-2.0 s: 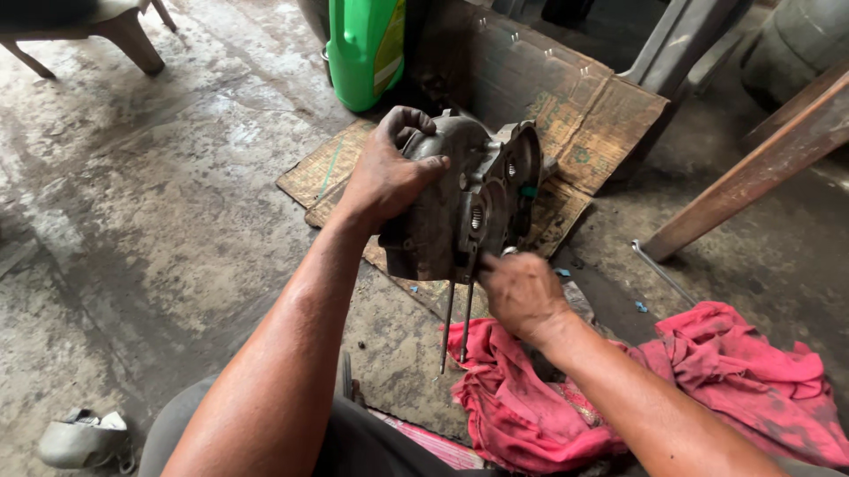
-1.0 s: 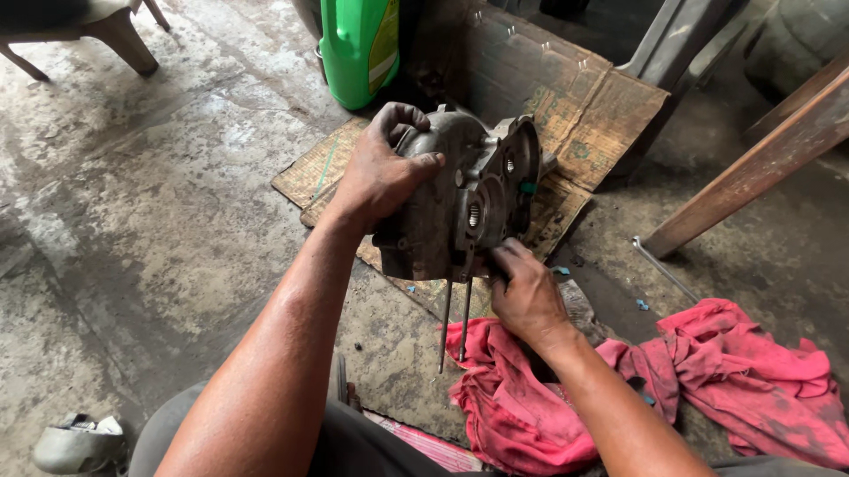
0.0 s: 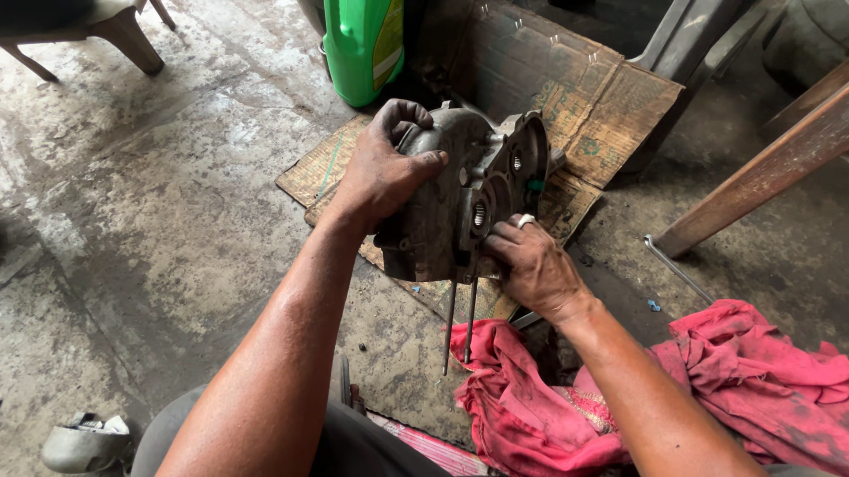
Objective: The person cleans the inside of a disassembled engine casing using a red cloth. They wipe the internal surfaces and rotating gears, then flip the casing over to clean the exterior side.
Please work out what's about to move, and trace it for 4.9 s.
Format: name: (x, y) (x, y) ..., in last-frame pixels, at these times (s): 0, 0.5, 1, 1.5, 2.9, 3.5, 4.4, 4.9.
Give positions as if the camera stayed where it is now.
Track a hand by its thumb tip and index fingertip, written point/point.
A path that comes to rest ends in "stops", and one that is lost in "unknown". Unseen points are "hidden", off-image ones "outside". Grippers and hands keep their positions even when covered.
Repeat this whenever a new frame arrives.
right hand: (492, 262)/(487, 244) (499, 258)/(486, 252) (490, 269)/(486, 266) (505, 266)/(489, 249) (499, 276)/(483, 258) (505, 277)/(491, 266) (498, 274)/(483, 260) (501, 271)/(494, 269)

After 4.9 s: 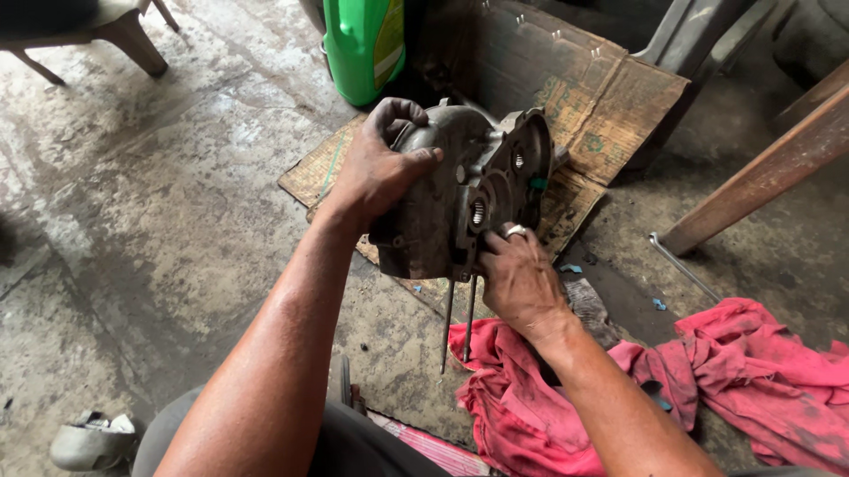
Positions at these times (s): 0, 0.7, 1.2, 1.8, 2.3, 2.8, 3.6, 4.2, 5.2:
red cloth: (659, 375) (659, 375) (584, 399) (649, 387) (662, 387) (567, 373) (574, 365) (667, 371) (667, 371)
right hand: (500, 270)/(493, 268) (503, 263)/(495, 248) (548, 316)/(536, 314) (474, 347)/(474, 342) (472, 306)/(474, 268) (539, 231)/(535, 211) (541, 251)/(520, 233) (531, 459)/(509, 447) (557, 297)/(538, 289)

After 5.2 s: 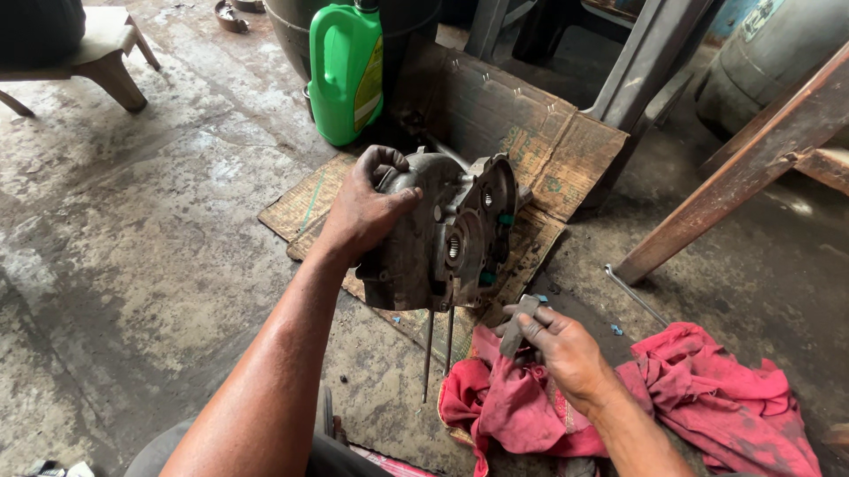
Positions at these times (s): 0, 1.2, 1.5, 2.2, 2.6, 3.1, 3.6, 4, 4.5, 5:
small grey sandpaper piece: (517, 326) (491, 234) (480, 235) (480, 237) (496, 267) (485, 262) (481, 254) (480, 253) (478, 250) hidden
left hand: (416, 194)/(401, 168) (420, 196)/(402, 168) (420, 195)/(402, 167) (420, 197)/(402, 167) (420, 195)/(401, 166) (418, 197)/(400, 168) (417, 205)/(407, 149) stops
right hand: (524, 320)/(506, 314) (485, 238)/(489, 212) (496, 242)/(477, 215) (488, 239)/(485, 212) (470, 279)/(476, 266) (477, 261)/(487, 237) (475, 256)/(479, 247) (476, 253)/(478, 242) (475, 245)/(476, 241) (495, 247)/(489, 239)

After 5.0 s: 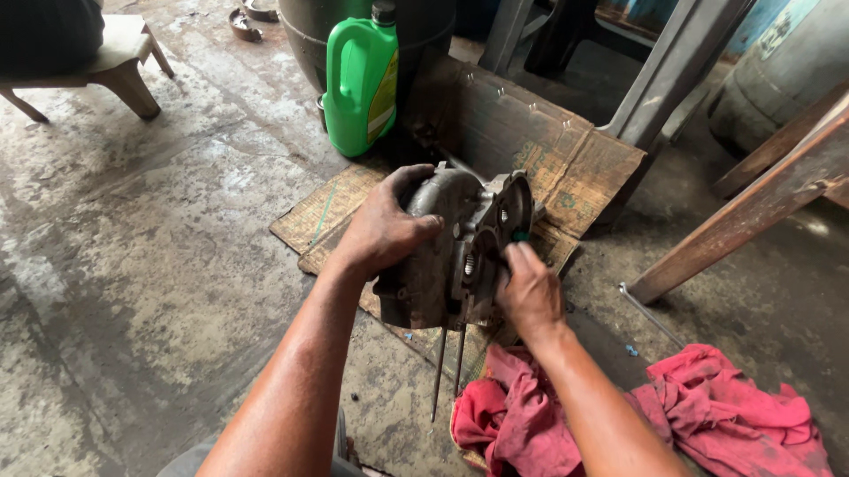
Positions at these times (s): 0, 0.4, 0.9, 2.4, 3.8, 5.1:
red cloth: (642, 408) (642, 408) (642, 408) (613, 361) (630, 404) (630, 404)
right hand: (511, 265)/(506, 256) (494, 269)/(498, 258) (505, 257)/(497, 254) (491, 304)/(489, 255) (558, 428)/(538, 404) (510, 282)/(512, 271)

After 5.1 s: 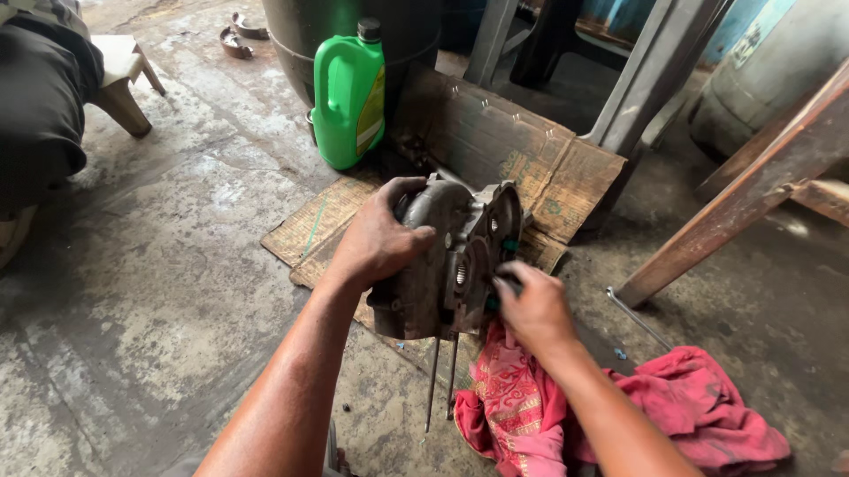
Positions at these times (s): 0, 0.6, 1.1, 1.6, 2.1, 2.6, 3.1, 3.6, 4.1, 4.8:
small grey sandpaper piece: (504, 281) (492, 293) (519, 304) (484, 321) (490, 349) (504, 331) (493, 316) (488, 259) (483, 261) (481, 261)
left hand: (433, 234)/(422, 180) (430, 233)/(422, 183) (429, 233)/(418, 179) (430, 230)/(419, 180) (421, 229)/(413, 177) stops
right hand: (501, 288)/(503, 277) (478, 292)/(478, 281) (507, 307)/(510, 284) (491, 327)/(489, 316) (502, 348)/(503, 351) (494, 334)/(499, 331) (486, 314)/(489, 307) (483, 261)/(487, 256) stops

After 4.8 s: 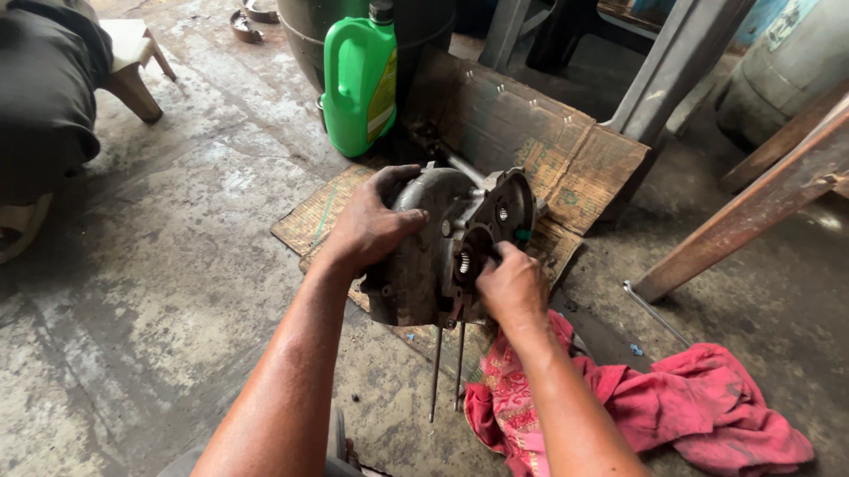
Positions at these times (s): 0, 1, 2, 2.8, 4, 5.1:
right hand: (489, 260)/(493, 252) (487, 269)/(488, 261) (489, 277)/(489, 271) (494, 251)/(476, 247) (492, 264)/(493, 253) (487, 248)/(491, 247)

